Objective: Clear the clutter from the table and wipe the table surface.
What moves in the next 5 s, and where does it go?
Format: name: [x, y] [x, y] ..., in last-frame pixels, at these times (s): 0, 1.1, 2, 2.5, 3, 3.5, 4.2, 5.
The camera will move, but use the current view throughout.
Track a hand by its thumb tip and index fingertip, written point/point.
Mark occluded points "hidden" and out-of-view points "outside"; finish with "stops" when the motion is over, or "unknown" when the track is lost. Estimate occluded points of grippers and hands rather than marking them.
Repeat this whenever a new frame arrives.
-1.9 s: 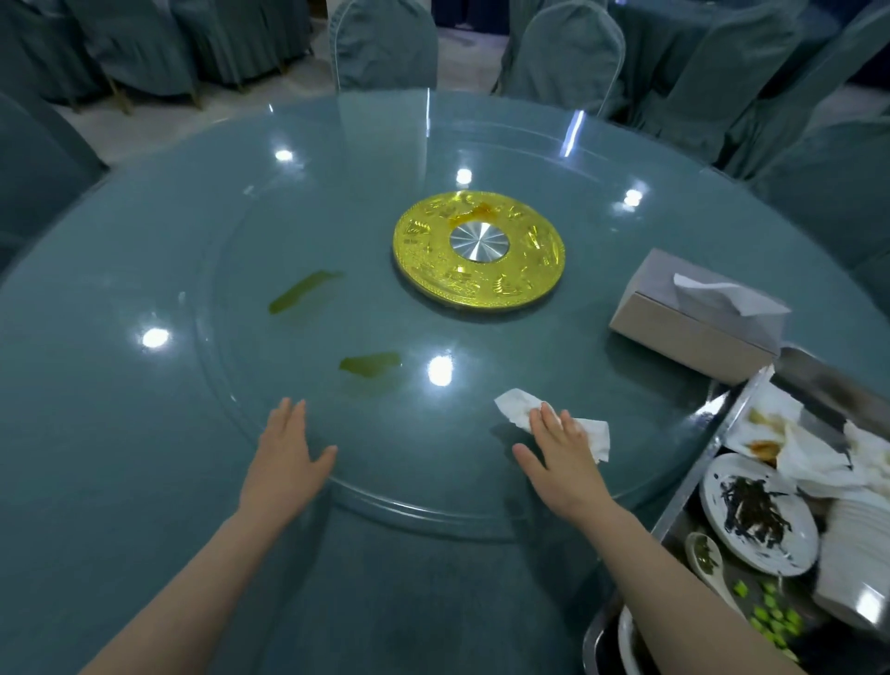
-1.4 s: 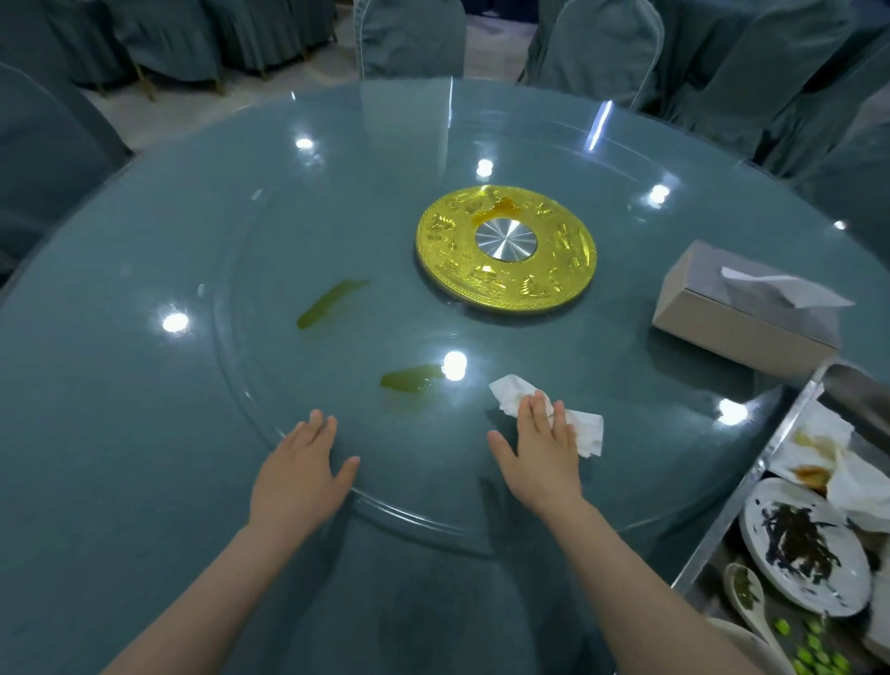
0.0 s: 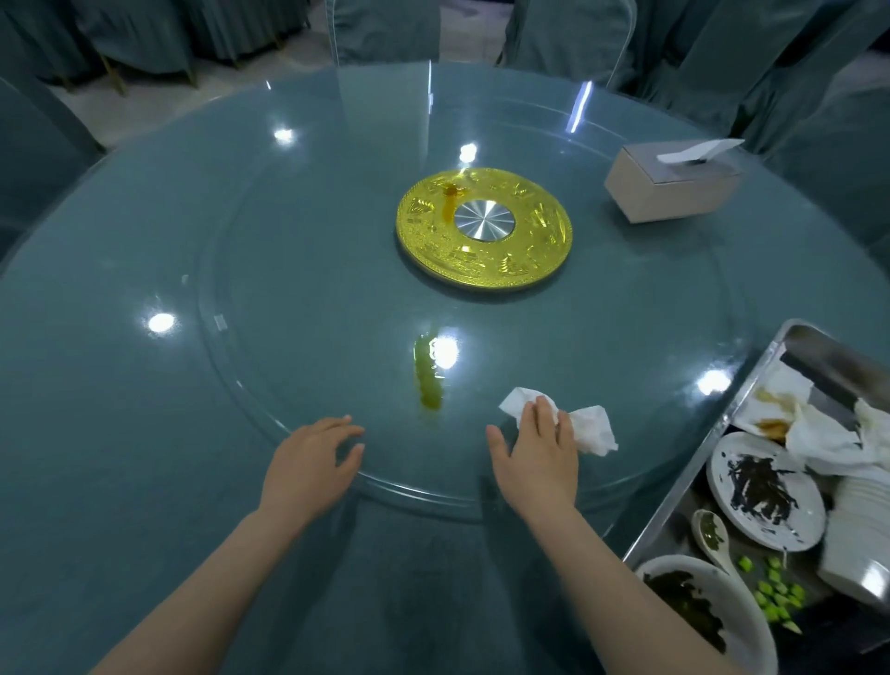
white paper tissue: [559, 419] [556, 422] [548, 375] [556, 376] [542, 361] [486, 372] [568, 330] [485, 379]
left hand: [358, 442]/[361, 426] [374, 429]/[345, 370] [383, 436]/[381, 388] [397, 442]/[378, 372] [398, 441]/[380, 371] [401, 443]/[381, 375] [401, 444]/[382, 374] [412, 433]/[400, 383]
right hand: [496, 425]/[534, 400] [557, 434]/[557, 444] [550, 386]/[542, 378] [564, 384]/[553, 377] [553, 377]/[544, 367] [503, 403]/[488, 395] [580, 355]/[578, 335] [518, 410]/[490, 383]

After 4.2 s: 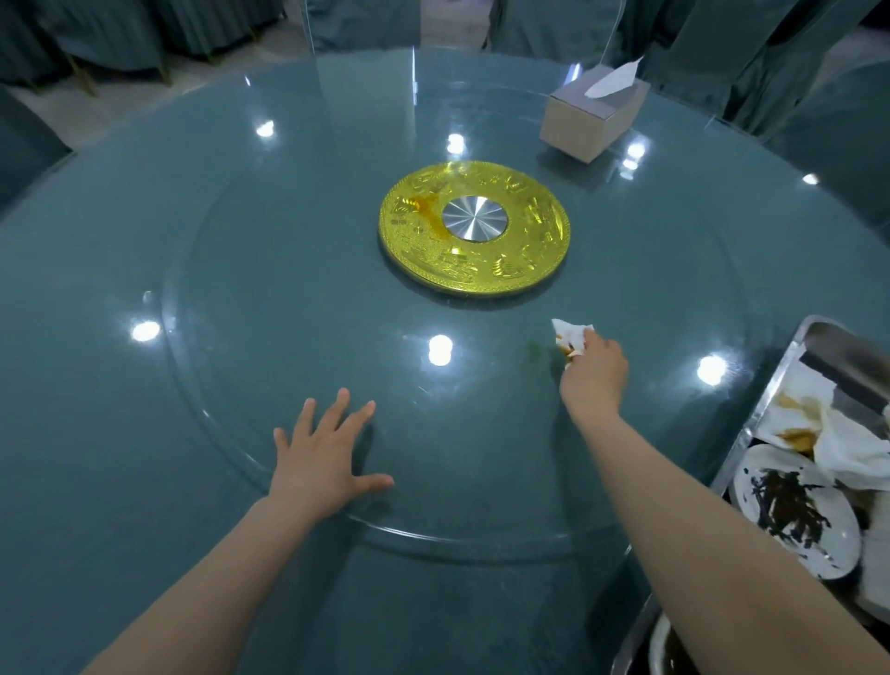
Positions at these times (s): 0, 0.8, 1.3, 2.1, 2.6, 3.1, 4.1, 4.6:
white paper tissue: [570, 338] [480, 396] [512, 415] [542, 343] [517, 284] [510, 249] [420, 288] [476, 230]
left hand: [392, 476]/[368, 397] [402, 464]/[388, 406] [463, 494]/[468, 455] [365, 356]/[340, 309] [355, 308]/[327, 262] [341, 283]/[346, 262] [373, 304]/[338, 269] [371, 303]/[336, 268]
right hand: [585, 365]/[581, 343] [519, 432]/[488, 402] [550, 461]/[523, 422] [562, 357]/[549, 355] [529, 275]/[518, 278] [512, 257]/[509, 251] [440, 286]/[417, 282] [487, 227]/[478, 210]

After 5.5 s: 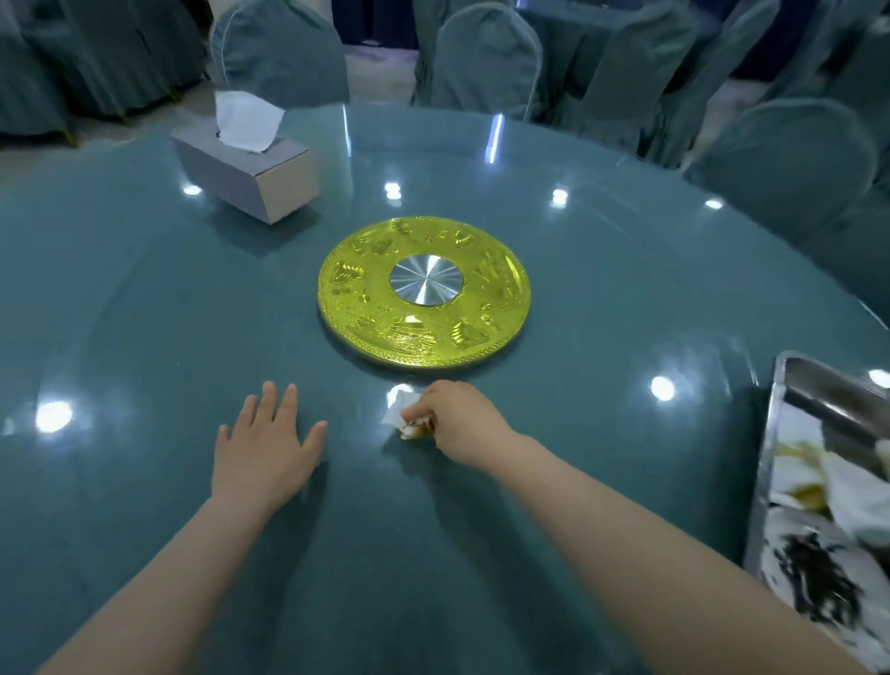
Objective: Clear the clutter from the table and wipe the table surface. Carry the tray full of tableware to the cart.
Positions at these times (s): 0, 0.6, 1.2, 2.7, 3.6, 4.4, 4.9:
white paper tissue: [406, 413] [658, 549] outside outside outside outside outside
metal tray of tableware: [834, 529] [834, 529] [834, 529] outside outside outside outside
left hand: [318, 418]/[286, 381] [426, 552]/[408, 486] outside/[621, 594] outside/[748, 639] [702, 614]/[694, 544] outside/[724, 615] outside
right hand: [442, 419]/[403, 426] [722, 599]/[722, 578] outside outside outside outside outside

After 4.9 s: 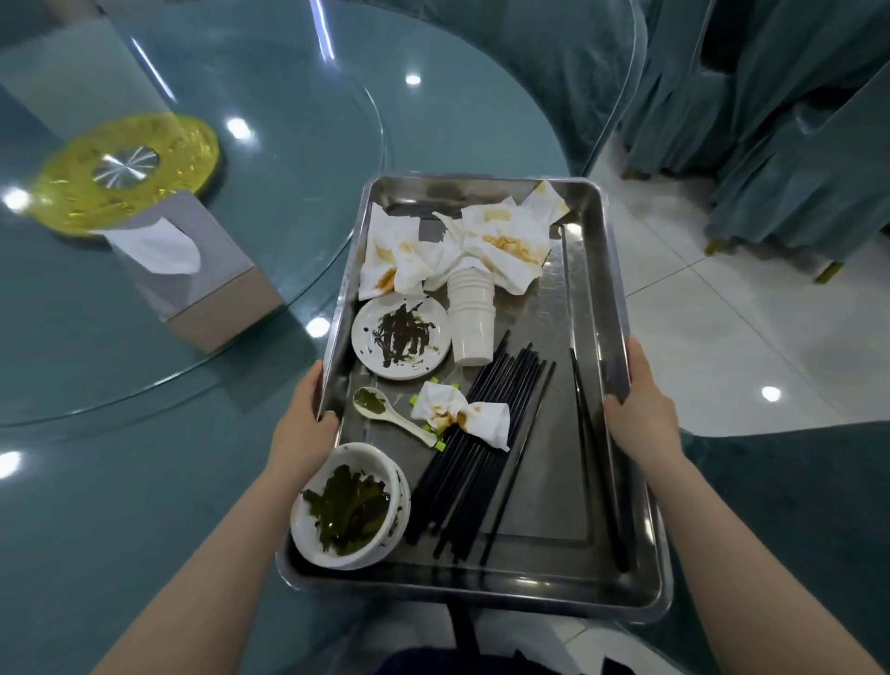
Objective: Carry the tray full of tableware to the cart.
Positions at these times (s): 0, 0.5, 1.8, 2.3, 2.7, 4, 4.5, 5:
white paper tissue: [460, 415] [466, 475] outside outside outside outside outside outside
metal tray of tableware: [476, 383] [480, 465] outside outside outside outside outside outside
left hand: [331, 415]/[318, 361] [324, 462]/[333, 393] outside outside outside outside outside outside
right hand: [611, 396]/[636, 336] [644, 481]/[673, 419] unknown

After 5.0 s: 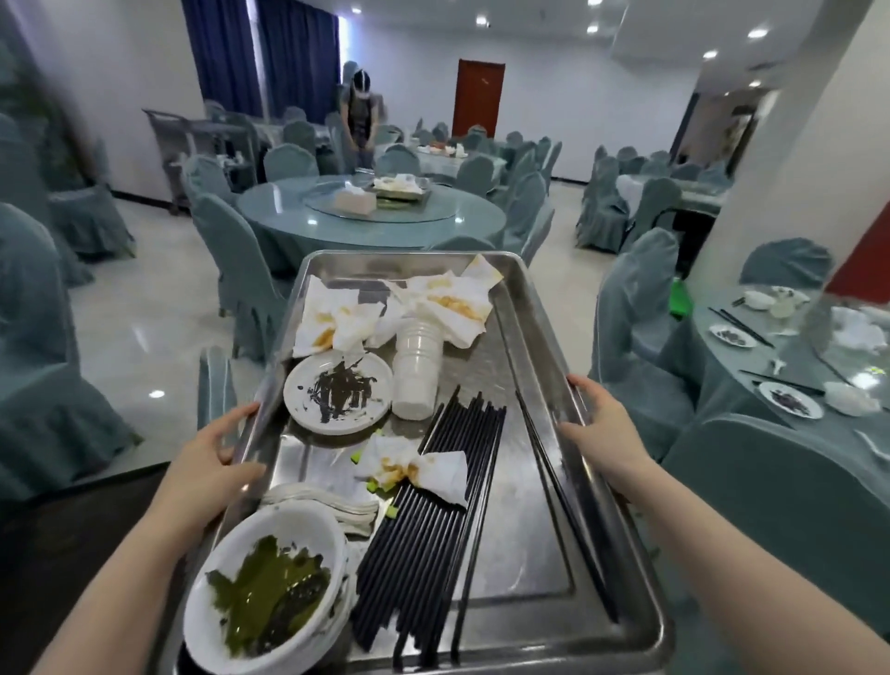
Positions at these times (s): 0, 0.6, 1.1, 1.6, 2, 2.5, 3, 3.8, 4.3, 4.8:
white paper tissue: [413, 469] [379, 291] [312, 242] [242, 217] [174, 201] [129, 178] [81, 162] [110, 133] [148, 133] [178, 127]
metal tray of tableware: [414, 431] [375, 278] [309, 231] [235, 207] [169, 192] [124, 170] [76, 154] [109, 128] [150, 128] [179, 124]
left hand: [269, 475]/[265, 399] [303, 304]/[287, 270] [252, 246]/[235, 221] [191, 224]/[171, 202] [116, 200]/[99, 182] [75, 176]/[56, 158] [29, 159]/[11, 144] [68, 127]/[63, 115] [117, 126]/[116, 117] [152, 123]/[151, 115]
right hand: [563, 427]/[564, 375] [450, 264]/[444, 238] [367, 225]/[361, 204] [287, 200]/[275, 186] [224, 191]/[216, 176] [179, 170]/[172, 156] [132, 155]/[125, 142] [153, 132]/[152, 122] [185, 133]/[186, 124] [208, 127]/[209, 120]

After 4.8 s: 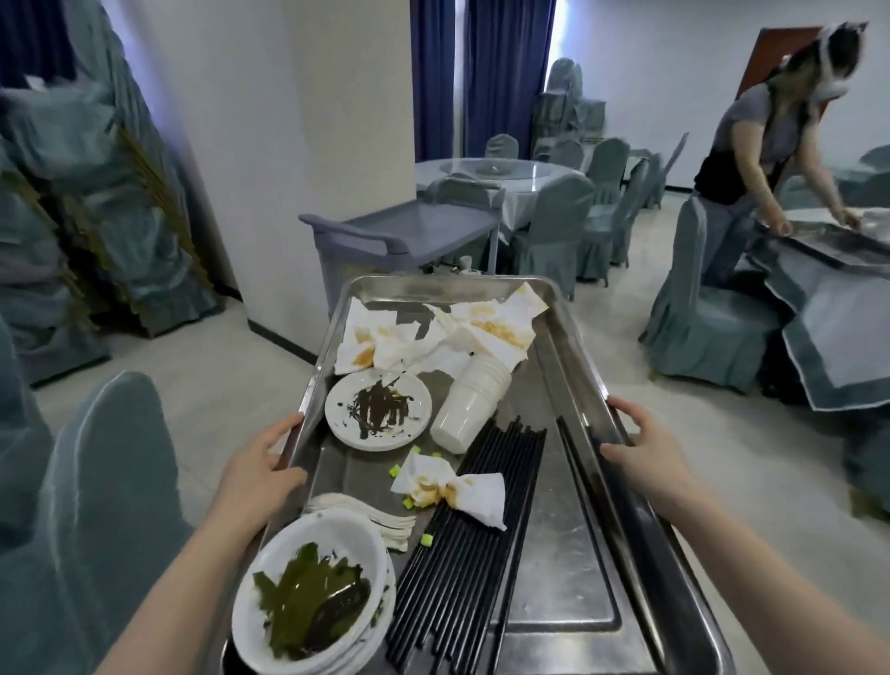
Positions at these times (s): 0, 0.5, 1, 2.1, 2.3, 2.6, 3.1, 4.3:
white paper tissue: [449, 488] [489, 286] [476, 230] [445, 228] [444, 230] [445, 222] [434, 216] [388, 208]
metal tray of tableware: [455, 457] [494, 284] [478, 231] [446, 229] [445, 230] [446, 224] [436, 217] [398, 210]
left hand: [307, 481]/[309, 413] [418, 282]/[415, 253] [421, 228]/[421, 211] [404, 231]/[400, 220] [404, 233]/[400, 222] [403, 227]/[396, 220] [385, 227]/[381, 222] [375, 227]/[371, 218]
right hand: [605, 453]/[601, 397] [574, 286]/[576, 258] [534, 227]/[537, 212] [486, 225]/[485, 213] [484, 225]/[485, 214] [485, 229]/[485, 224] [478, 230]/[478, 230] [417, 227]/[422, 243]

